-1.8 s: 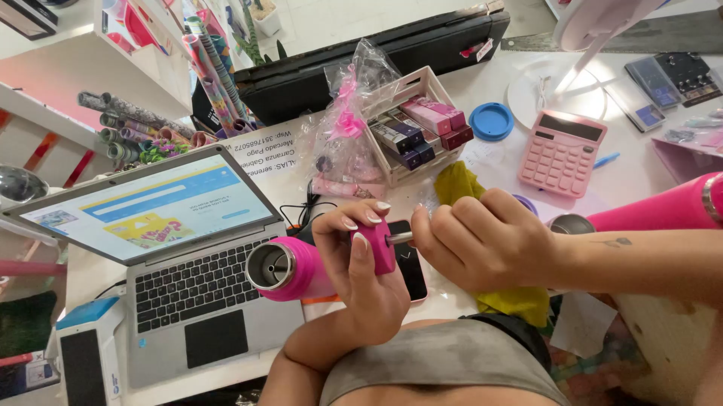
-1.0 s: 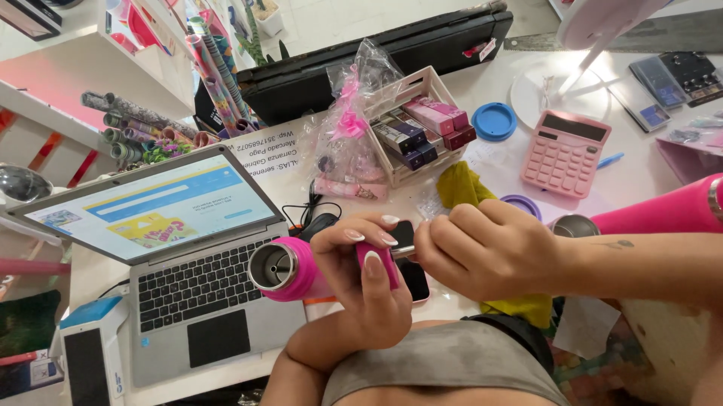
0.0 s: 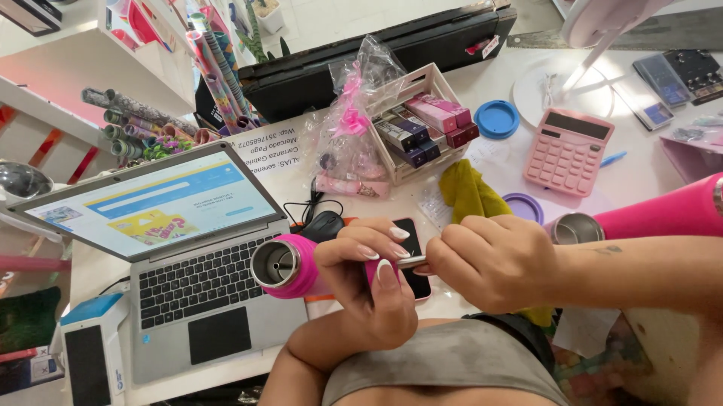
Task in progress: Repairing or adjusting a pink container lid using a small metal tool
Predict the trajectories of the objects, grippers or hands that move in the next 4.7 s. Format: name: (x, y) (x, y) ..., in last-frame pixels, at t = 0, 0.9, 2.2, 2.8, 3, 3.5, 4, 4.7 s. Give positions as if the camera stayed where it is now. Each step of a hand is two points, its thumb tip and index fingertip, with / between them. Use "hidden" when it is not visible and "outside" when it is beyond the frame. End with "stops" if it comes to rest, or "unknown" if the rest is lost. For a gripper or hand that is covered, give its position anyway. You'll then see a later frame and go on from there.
pink bottle lid with black interior: (377, 277) (403, 284) (381, 275) (371, 253) (368, 250) (363, 274) (390, 271) (397, 250)
thin metal rod tool: (415, 261) (440, 257) (414, 257) (400, 244) (400, 242) (400, 256) (423, 260) (426, 241)
left hand: (379, 265)/(368, 258) (410, 287)/(381, 277) (384, 273)/(357, 258) (364, 246)/(350, 235) (362, 236)/(352, 231) (352, 276)/(336, 261) (396, 263)/(376, 254) (395, 248)/(392, 233)
right hand: (419, 275)/(448, 254) (451, 262)/(436, 238) (428, 260)/(429, 240) (406, 252)/(417, 223) (412, 254)/(417, 227) (423, 261)/(412, 231) (438, 271)/(432, 248) (442, 243)/(436, 219)

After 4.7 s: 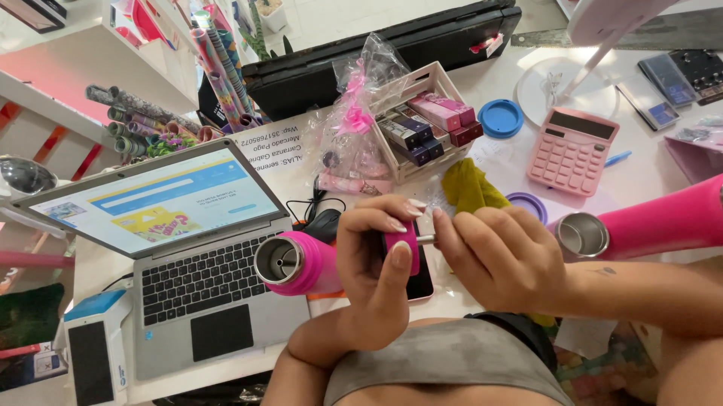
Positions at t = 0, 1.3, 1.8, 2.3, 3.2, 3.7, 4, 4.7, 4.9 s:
pink bottle lid with black interior: (399, 247) (395, 256) (385, 234) (390, 235) (371, 229) (368, 208) (387, 206) (425, 239) (406, 252)
thin metal rod tool: (428, 239) (429, 247) (418, 229) (424, 231) (403, 223) (398, 209) (414, 210) hidden hidden
left hand: (397, 245)/(395, 230) (410, 287)/(368, 230) (387, 255)/(361, 216) (409, 248)/(364, 208) (386, 235)/(346, 217) (369, 213)/(345, 190) (385, 212)/(361, 174) (448, 277)/(429, 200) (452, 296)/(390, 216)
right hand: (444, 241)/(438, 217) (438, 250)/(436, 227) (437, 227)/(423, 208) (433, 234)/(430, 219) (417, 224)/(403, 201) (411, 208)/(400, 183) (421, 202)/(411, 186) (455, 232)/(445, 241) (446, 250)/(438, 229)

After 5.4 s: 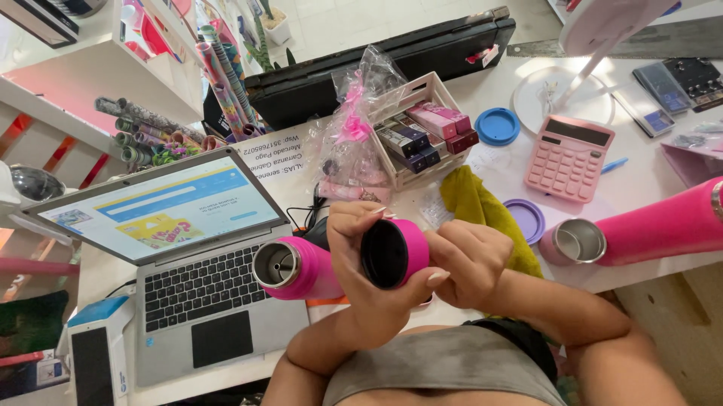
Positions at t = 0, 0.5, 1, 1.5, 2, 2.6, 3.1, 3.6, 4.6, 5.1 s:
pink bottle lid with black interior: (394, 253) (415, 260) (387, 226) (388, 227) (381, 234) (385, 250) (388, 242) (394, 244) (387, 235) (387, 245)
thin metal rod tool: hidden hidden (421, 232) (415, 230) (412, 236) (415, 241) (418, 245) (417, 242) (415, 235) (421, 248)
left hand: (437, 273)/(376, 219) (453, 286)/(416, 224) (408, 225)/(377, 201) (390, 224)/(390, 205) (390, 223)/(375, 216) (409, 236)/(398, 231) (402, 232)/(367, 221) (419, 235)/(388, 231) (388, 239)/(372, 217) (407, 261)/(356, 209)
right hand: (437, 278)/(422, 240) (444, 269)/(446, 289) (426, 234)/(425, 219) (418, 235)/(418, 221) (421, 242)/(416, 216) (422, 248)/(413, 244) (424, 249)/(418, 223) (424, 242)/(440, 262) (425, 235)/(420, 219) (428, 254)/(422, 225)

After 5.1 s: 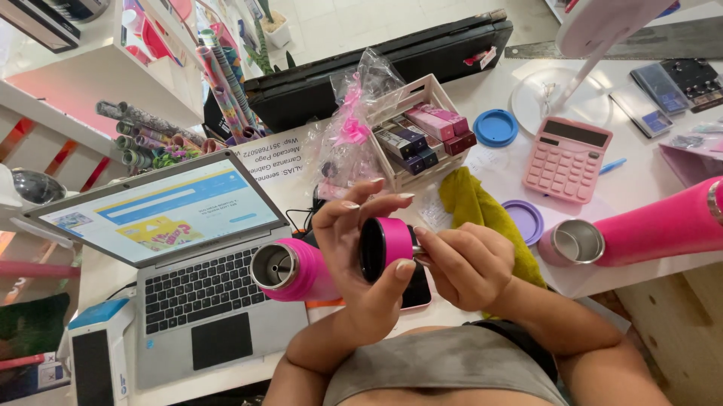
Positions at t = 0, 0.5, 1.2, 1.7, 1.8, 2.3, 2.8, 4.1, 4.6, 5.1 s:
pink bottle lid with black interior: (386, 248) (383, 254) (383, 263) (396, 268) (398, 267) (411, 236) (422, 224) (382, 198) (395, 218) (397, 212)
thin metal rod tool: (420, 251) (417, 244) (419, 252) hidden hidden hidden hidden (401, 222) (413, 243) (415, 239)
left hand: (406, 265)/(355, 213) (402, 256)/(367, 232) (397, 269)/(364, 245) (434, 268)/(402, 244) (437, 276)/(410, 248) (433, 247)/(404, 207) (448, 277)/(393, 200) (375, 186)/(380, 153) (394, 214)/(411, 171) (391, 208)/(409, 173)
right hand: (428, 257)/(421, 228) (424, 246)/(421, 224) (423, 253)/(430, 227) (426, 271)/(431, 283) (425, 281)/(432, 292) (446, 248)/(439, 230) (446, 246)/(431, 226) (412, 234)/(410, 242) (422, 247)/(430, 273) (424, 241)/(437, 270)

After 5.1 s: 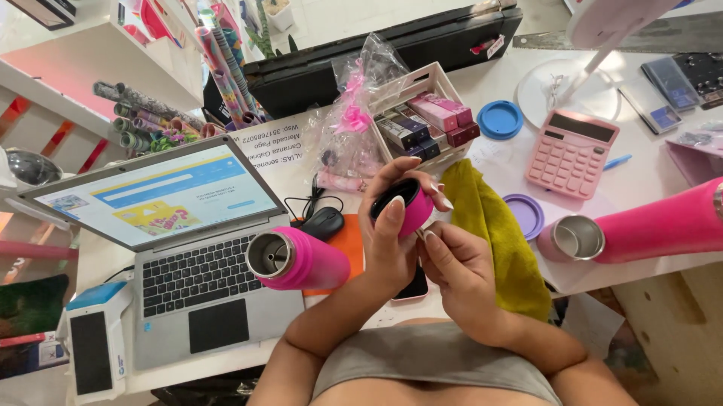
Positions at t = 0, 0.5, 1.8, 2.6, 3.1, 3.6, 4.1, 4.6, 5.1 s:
pink bottle lid with black interior: (403, 206) (391, 237) (292, 377) outside outside (326, 332) (383, 291) (371, 266) (390, 231)
thin metal rod tool: (420, 233) (425, 255) hidden hidden hidden hidden hidden hidden hidden
left hand: (398, 203)/(417, 166) (374, 257)/(377, 179) (296, 375)/(328, 320) outside outside (368, 379)/(340, 267) (422, 303)/(397, 249) (402, 272)/(379, 233) (405, 229)/(398, 194)
right hand: (429, 236)/(441, 266) (430, 257)/(420, 261) (362, 370)/(352, 370) outside outside (386, 346)/(387, 316) (386, 278)/(385, 252) (397, 265)/(390, 240) (417, 243)/(407, 253)

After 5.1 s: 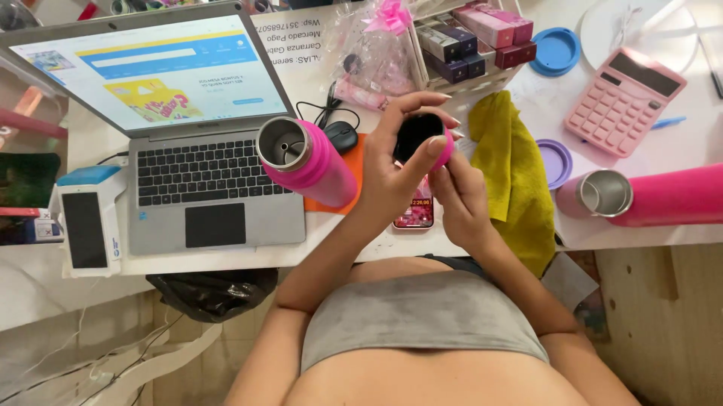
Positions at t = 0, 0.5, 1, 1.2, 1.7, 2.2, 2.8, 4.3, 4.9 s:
pink bottle lid with black interior: (424, 141) (418, 164) (432, 202) (430, 177) (428, 165) (446, 214) (455, 248) (425, 178) hidden
left hand: (444, 140)/(441, 100) (447, 166)/(455, 121) (446, 220)/(501, 143) (443, 188)/(469, 97) (391, 126)/(452, 106) (413, 165)/(503, 163) (504, 203)/(508, 277) (458, 195)/(433, 141) (426, 221)/(425, 193)
right hand: (441, 168)/(427, 179) (440, 185)/(425, 198) (446, 212)/(447, 226) (445, 203)/(435, 212) (435, 200)/(418, 197) (453, 206)/(457, 208) (526, 205)/(508, 203) (527, 143)/(497, 192) (397, 237)/(436, 277)

